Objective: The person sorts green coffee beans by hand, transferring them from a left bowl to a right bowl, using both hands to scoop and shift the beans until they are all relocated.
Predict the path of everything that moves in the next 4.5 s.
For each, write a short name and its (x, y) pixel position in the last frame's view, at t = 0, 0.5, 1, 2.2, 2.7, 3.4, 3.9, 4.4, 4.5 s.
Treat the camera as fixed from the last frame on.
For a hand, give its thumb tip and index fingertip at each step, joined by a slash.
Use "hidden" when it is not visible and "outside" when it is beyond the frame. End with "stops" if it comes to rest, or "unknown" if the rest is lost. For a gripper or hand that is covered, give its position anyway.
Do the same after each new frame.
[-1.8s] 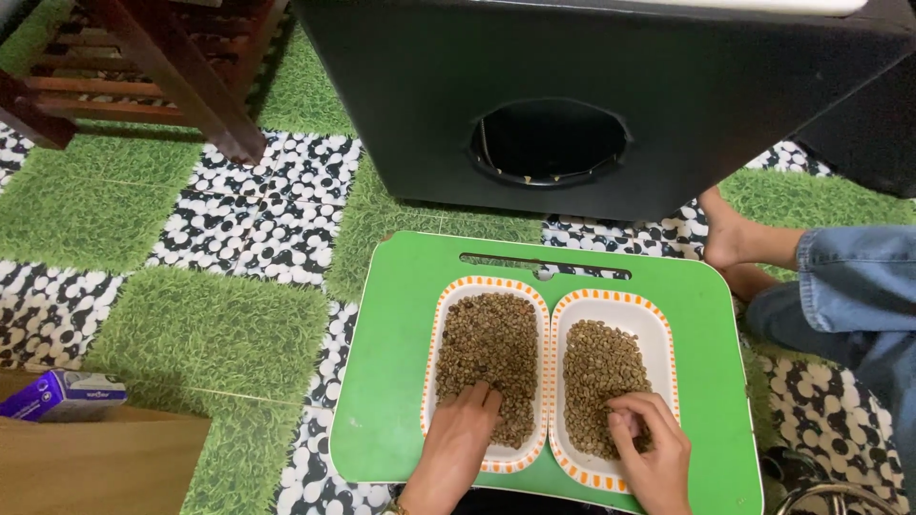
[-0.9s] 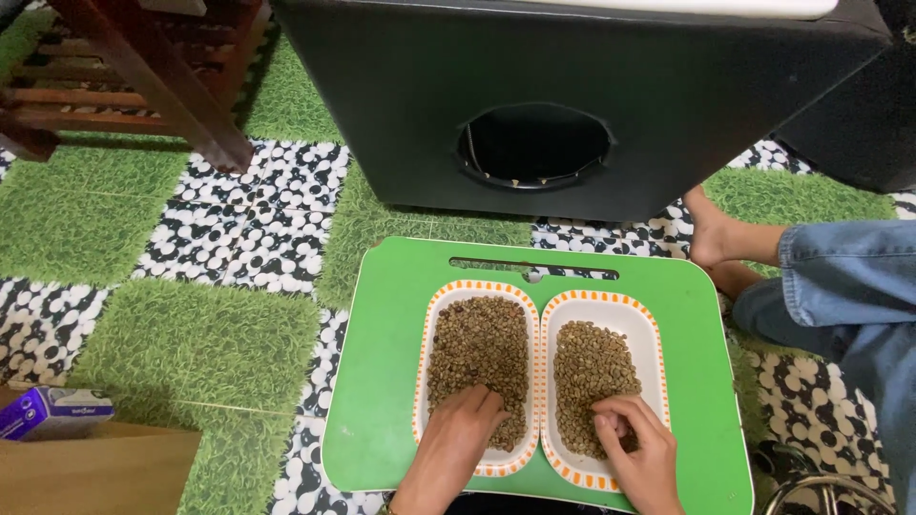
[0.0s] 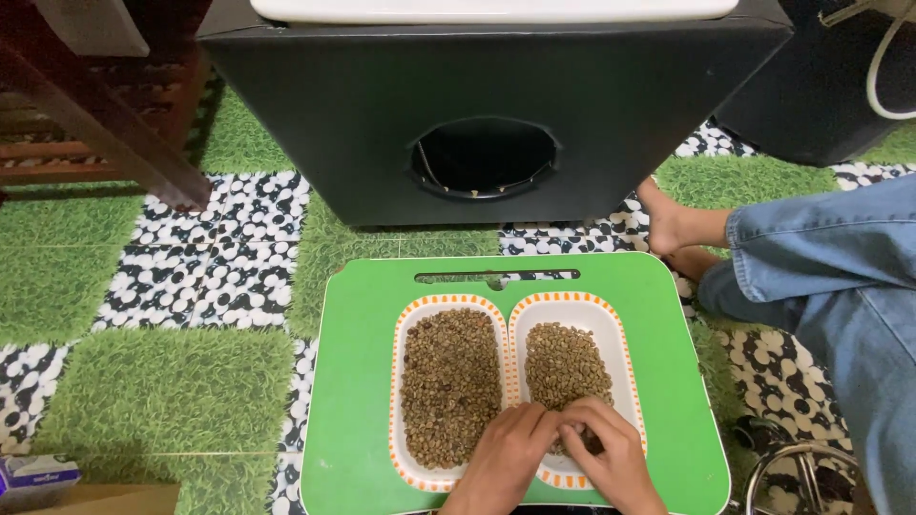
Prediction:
pinch of green coffee beans: hidden hidden hidden hidden hidden (467, 421) (467, 421) (508, 414) (526, 408)
left hand: (546, 442)/(558, 423) (557, 443)/(559, 435) (544, 449)/(557, 428) (460, 424)/(462, 414) (461, 426)/(462, 411) (461, 428)/(458, 421) (465, 435)/(460, 428) stops
right hand: (563, 432)/(562, 425) (586, 423)/(577, 414) (587, 419)/(581, 410) (477, 434)/(474, 417) (473, 425)/(471, 421) (474, 435)/(468, 427) (470, 430)/(471, 420) (508, 426)/(508, 420) (527, 418)/(527, 411)

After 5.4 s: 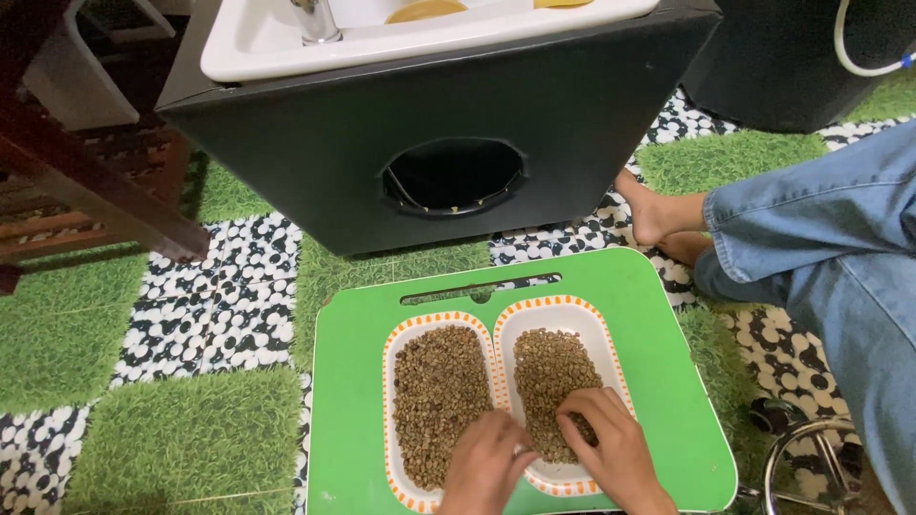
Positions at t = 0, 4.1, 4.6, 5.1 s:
left hand: (537, 452)/(525, 450) (485, 447)/(479, 436) (472, 426)/(460, 405) (458, 420)/(459, 412)

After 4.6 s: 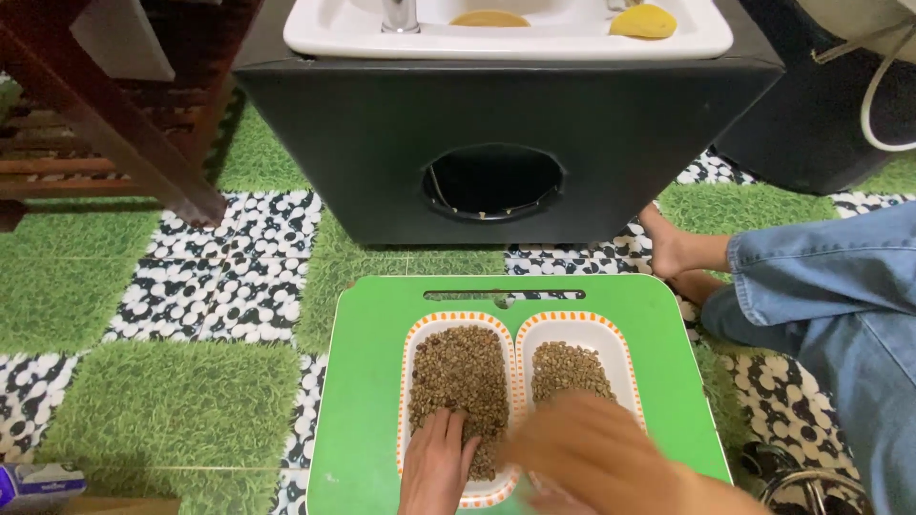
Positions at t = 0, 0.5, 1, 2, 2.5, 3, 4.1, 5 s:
pinch of green coffee beans: hidden hidden (470, 419) (533, 416) (569, 423) hidden hidden hidden
left hand: (472, 440)/(464, 417) (463, 432)/(466, 423) (464, 437)/(464, 425) (476, 439)/(467, 436) (488, 447)/(484, 444) (560, 454)/(563, 449) (460, 423)/(462, 407) (520, 457)/(520, 444)
right hand: (491, 467)/(481, 430) (482, 437)/(477, 414) (473, 432)/(470, 418) (533, 425)/(534, 416) (572, 431)/(574, 426) (583, 430)/(584, 426) (578, 429)/(579, 426) (528, 455)/(529, 447)

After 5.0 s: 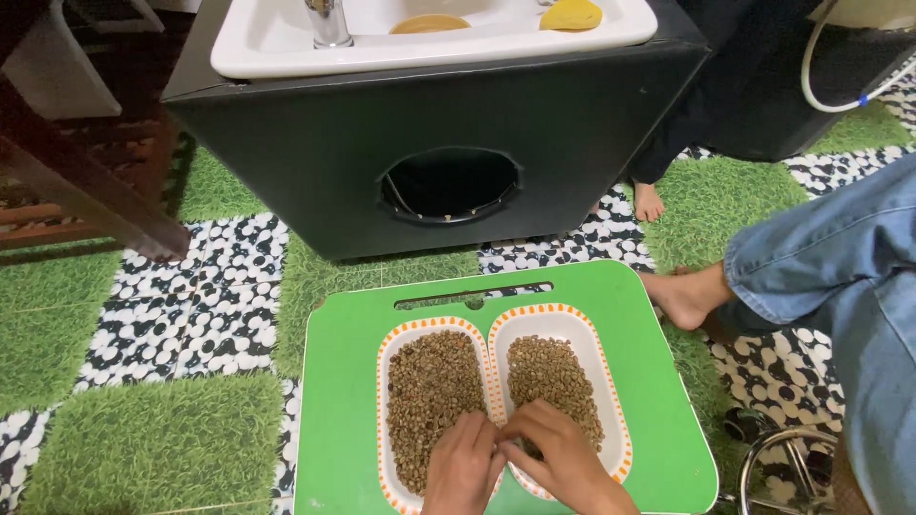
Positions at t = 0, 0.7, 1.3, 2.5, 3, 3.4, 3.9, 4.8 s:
left hand: (499, 451)/(497, 439) (435, 413)/(429, 402) (432, 411)/(430, 407) (431, 421)/(431, 413) (426, 432)/(433, 417) (436, 416)/(436, 409) (438, 413)/(435, 414) (441, 415)/(437, 424)
right hand: (503, 450)/(504, 441) outside (465, 419)/(469, 397) (478, 405)/(477, 399) (528, 408)/(529, 401) (510, 404)/(508, 395) (457, 405)/(454, 395) (449, 391)/(446, 391)

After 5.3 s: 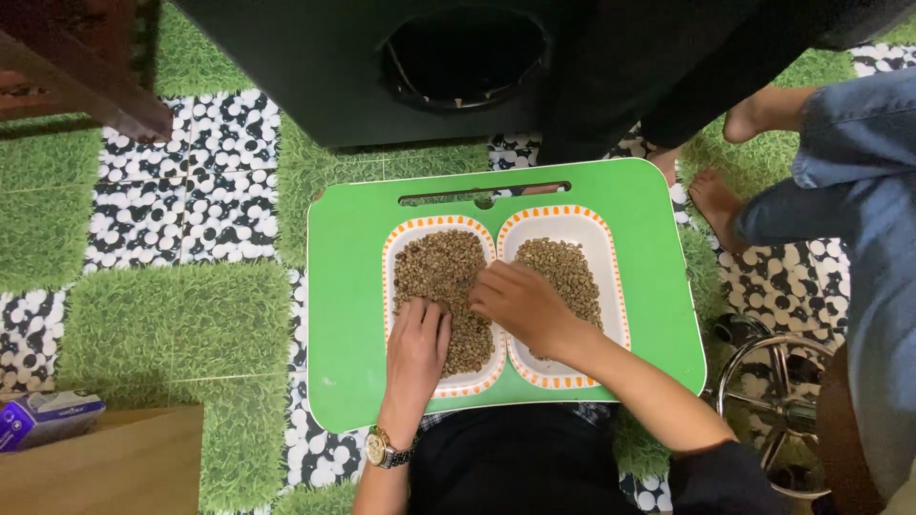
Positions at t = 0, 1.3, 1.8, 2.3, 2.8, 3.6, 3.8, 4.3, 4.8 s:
pinch of green coffee beans: hidden hidden hidden hidden hidden (451, 284) (448, 284) (525, 298) hidden
left hand: (449, 316)/(447, 319) (500, 328)/(495, 335) (455, 308)/(442, 294) (450, 304)/(447, 306) (447, 307)/(446, 313) (444, 309)/(444, 313) (447, 311)/(444, 315) (468, 314)/(463, 316) (517, 330)/(508, 332)
right hand: (469, 302)/(483, 298) (501, 330)/(502, 329) (542, 319)/(546, 315) (520, 312)/(527, 304) (463, 284)/(463, 272) (454, 285)/(461, 284) (453, 285)/(458, 284) (529, 301)/(528, 297) (552, 314)/(558, 312)

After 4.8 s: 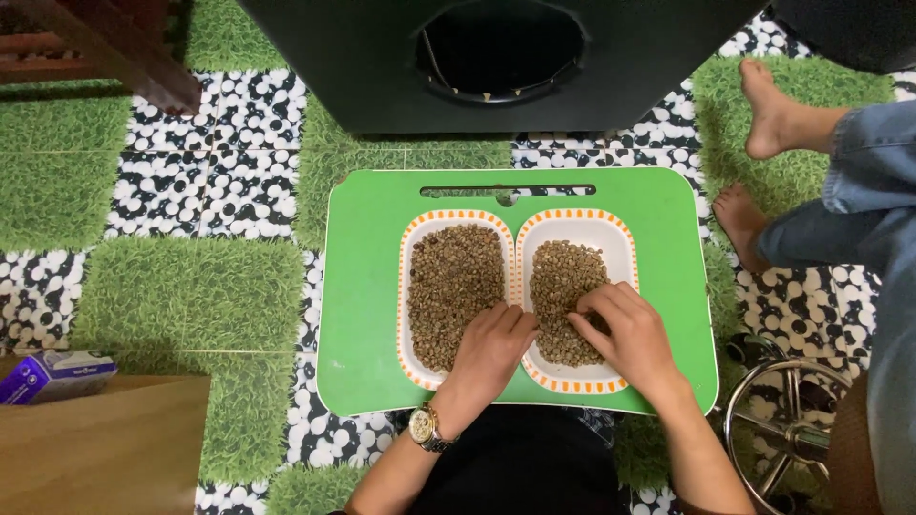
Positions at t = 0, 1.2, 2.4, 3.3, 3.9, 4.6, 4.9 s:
pinch of green coffee beans: hidden hidden hidden hidden (455, 277) (536, 333) (550, 335)
left hand: (537, 328)/(528, 329) (457, 270)/(464, 260) (453, 250)/(463, 240) (466, 258)/(471, 258) (457, 284)/(461, 288) (538, 337)/(543, 337) (549, 334)/(553, 338)
right hand: (574, 315)/(580, 313) (575, 316)/(580, 310) (571, 319)/(576, 315) (573, 322)/(577, 317) (573, 327)/(577, 324) (543, 337)/(545, 331) (551, 343)/(554, 338)

